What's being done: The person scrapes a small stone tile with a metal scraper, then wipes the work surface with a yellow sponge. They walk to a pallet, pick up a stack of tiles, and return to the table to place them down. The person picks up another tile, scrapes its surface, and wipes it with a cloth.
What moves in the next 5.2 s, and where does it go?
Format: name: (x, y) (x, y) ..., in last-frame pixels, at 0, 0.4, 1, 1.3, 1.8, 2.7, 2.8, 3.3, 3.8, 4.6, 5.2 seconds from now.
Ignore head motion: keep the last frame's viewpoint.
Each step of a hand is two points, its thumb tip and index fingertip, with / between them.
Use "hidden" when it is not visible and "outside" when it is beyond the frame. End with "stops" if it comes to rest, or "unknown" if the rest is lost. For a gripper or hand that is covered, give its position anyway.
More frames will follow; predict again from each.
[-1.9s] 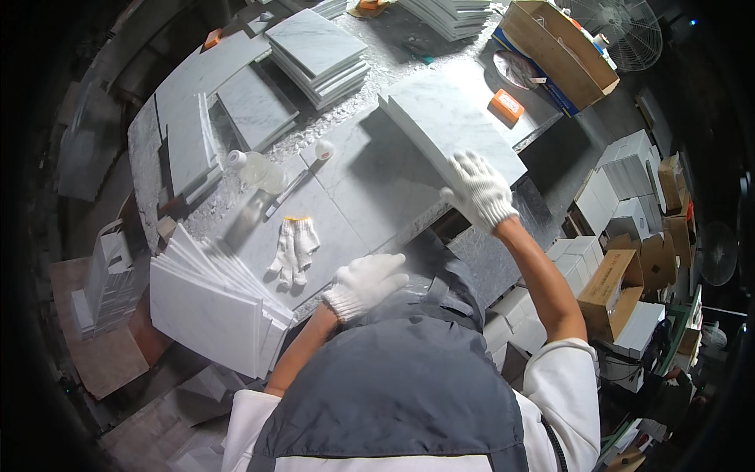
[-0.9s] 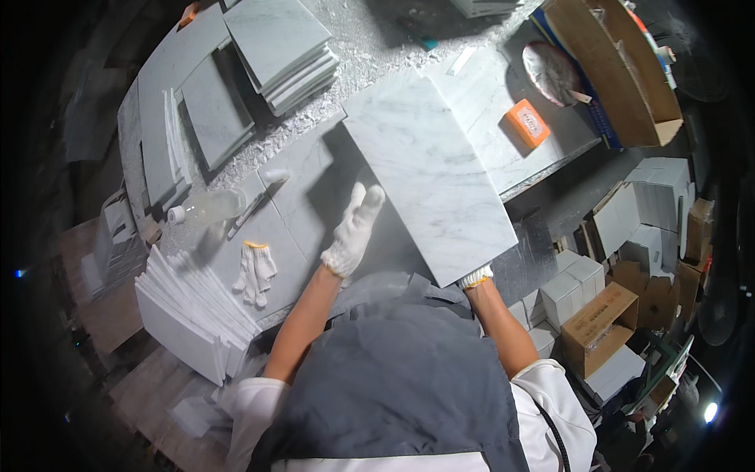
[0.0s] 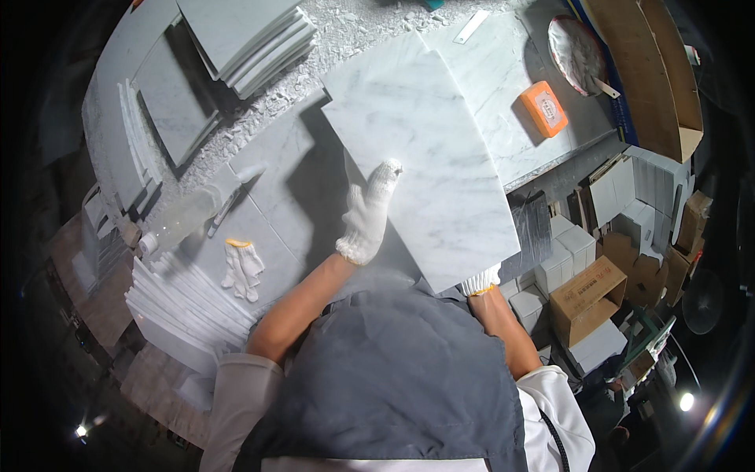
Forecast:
white marble tile with diagonal veins: (425, 163) (417, 148) (418, 155) (413, 141) (432, 170) (428, 165) stops
thin metal scraper blade: (398, 172) (405, 157) hidden hidden hidden hidden hidden (381, 247) hidden hidden hidden
left hand: (388, 195)/(382, 162) (398, 165)/(352, 137) (422, 221)/(350, 177) (390, 213)/(402, 152) (395, 95)/(421, 63) (476, 246)/(457, 196) (439, 256)/(408, 220) (364, 258)/(375, 250) (467, 257)/(444, 221) (460, 286)/(445, 274) (467, 277)/(449, 262)
right hand: (446, 235)/(451, 216) (447, 222)/(453, 205) (532, 167)/(529, 141) (489, 172)/(483, 146) (496, 173)/(485, 153) (514, 150)/(510, 131) (503, 147)/(501, 132) (497, 150)/(496, 137) stops

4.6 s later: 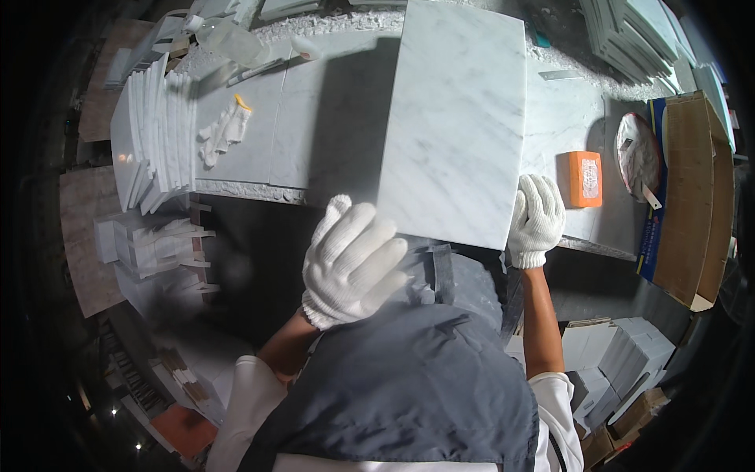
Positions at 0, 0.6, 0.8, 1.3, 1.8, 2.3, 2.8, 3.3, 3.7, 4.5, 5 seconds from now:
white marker pen: (255, 72) (255, 72) (255, 72) (255, 72) (255, 72) (255, 72) (255, 72) (283, 69) (279, 68) (464, 281) (488, 299)
left hand: (403, 271)/(397, 240) (418, 264)/(410, 232) (400, 258)/(389, 235) (357, 243)/(354, 226) (323, 244)/(320, 233) (339, 229)/(329, 217) (276, 90)/(274, 73) (263, 78)/(264, 74) (262, 88)/(256, 85) (407, 329)/(385, 243) (424, 311)/(409, 275)
right hand: (521, 193)/(526, 179) (523, 195)/(527, 180) (526, 201)/(532, 184) (515, 253)/(512, 247) (452, 243)/(481, 206) (389, 273)/(398, 219) (489, 242)/(491, 215) (520, 215)/(530, 189) (539, 235)/(552, 211) (406, 300)/(407, 263) (428, 317)/(439, 290)

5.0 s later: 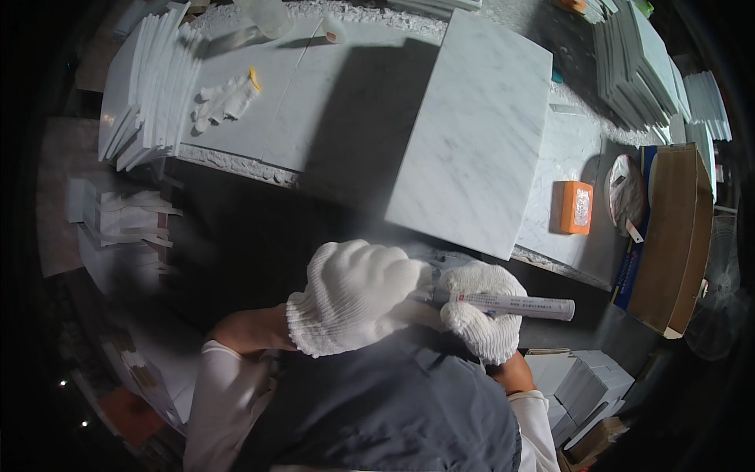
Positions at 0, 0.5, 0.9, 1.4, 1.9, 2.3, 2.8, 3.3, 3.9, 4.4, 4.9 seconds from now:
white marker pen: (495, 304) (600, 295) (505, 257) (491, 254) (492, 255) (534, 304) (534, 302) (530, 299) (534, 301) (524, 258) (535, 261)
left hand: (423, 314)/(413, 274) (407, 311)/(385, 292) (416, 279)/(408, 228) (415, 286)/(398, 243) (413, 285)/(394, 252) (414, 256)/(406, 230) (422, 265)/(399, 230) (411, 265)/(393, 238) (426, 265)/(395, 229) (427, 275)/(421, 245) (430, 270)/(421, 245)
right hand: (434, 319)/(441, 294) (576, 280)/(563, 270) (440, 260)/(461, 226) (441, 260)/(450, 225) (442, 262)/(461, 224) (481, 311)/(496, 276) (477, 300)/(496, 277) (480, 288)/(488, 290) (490, 298)/(498, 275) (479, 256)/(491, 217) (492, 254)/(510, 219)

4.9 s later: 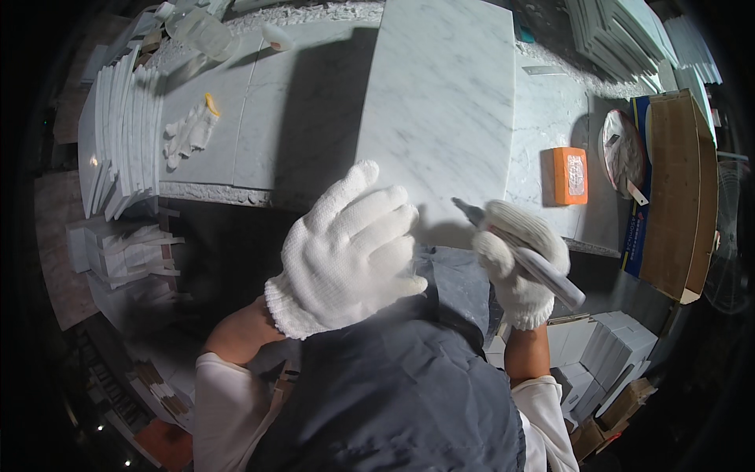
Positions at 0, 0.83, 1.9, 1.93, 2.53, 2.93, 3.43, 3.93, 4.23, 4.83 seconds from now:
white marble tile with diagonal veins: (439, 116) (439, 116) (439, 116) (439, 116) (439, 116) (439, 116) (439, 116) (436, 109) (409, 117) outside
white marker pen: (520, 254) (552, 271) (553, 272) (554, 271) (519, 254) (511, 215) (319, 74) hidden hidden hidden
left hand: (407, 275)/(393, 251) (428, 244)/(435, 207) (409, 251)/(390, 210) (407, 236)/(391, 192) (427, 246)/(421, 195) (400, 240)/(405, 193) (310, 107)/(293, 108) (380, 151)/(345, 134) (355, 133)/(327, 130) (343, 5)/(338, 21)
right hand: (471, 250)/(489, 207) (520, 269)/(543, 230) (529, 261)/(517, 244) (527, 259)/(514, 245) (467, 273)/(464, 233) (441, 220)/(427, 198) (494, 186)/(526, 143) (466, 193)/(510, 147) (425, 212)/(476, 161) (474, 73)/(501, 50)

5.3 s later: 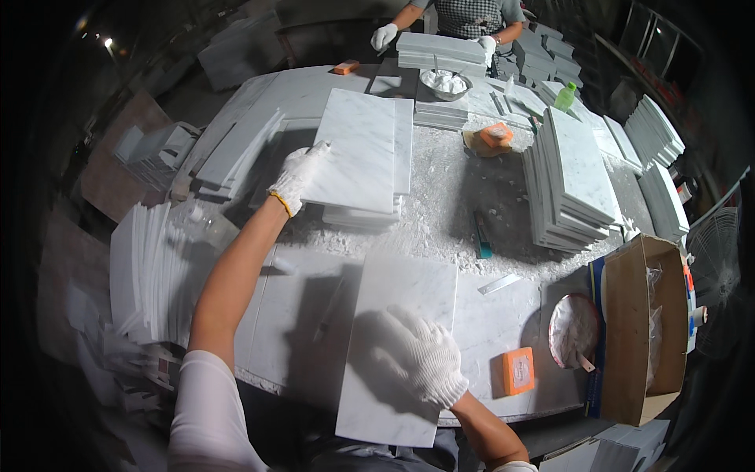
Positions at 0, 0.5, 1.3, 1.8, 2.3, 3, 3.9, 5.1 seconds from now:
white marble tile with diagonal veins: (356, 147) (371, 144) stops
left hand: (328, 144)/(327, 160) (337, 142)/(328, 149) (401, 444)/(438, 407) (435, 393)/(455, 344) (374, 420)/(377, 383) outside/(437, 430) (332, 397)/(325, 376) (304, 370)/(307, 354)
right hand: (379, 355)/(382, 315) (378, 357)/(381, 322) (483, 409)/(473, 394) (488, 404)/(472, 397) (475, 393)/(470, 381) (457, 394)/(461, 378) (468, 402)/(466, 383) (362, 328)/(373, 278)

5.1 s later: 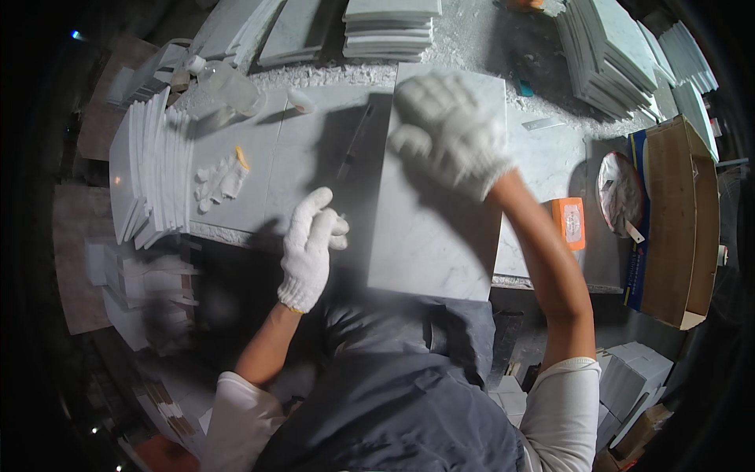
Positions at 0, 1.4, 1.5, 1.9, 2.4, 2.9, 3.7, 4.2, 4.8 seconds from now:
white marble tile with gray speckles: (439, 186) (431, 176) (439, 165) (504, 42) (479, 4) outside stops
thin metal scraper blade: hidden hidden hidden (485, 39) (484, 84) stops
left hand: (327, 213)/(330, 196) (393, 184)/(383, 197) (398, 162)/(398, 173) (475, 32)/(472, 42) (480, 128)/(467, 87) stops
right hand: (399, 145)/(409, 89) (472, 221)/(507, 181) (487, 201)/(504, 172) (545, 76)/(535, 66) (514, 11)/(506, 11) (508, 3)/(499, 2) stops

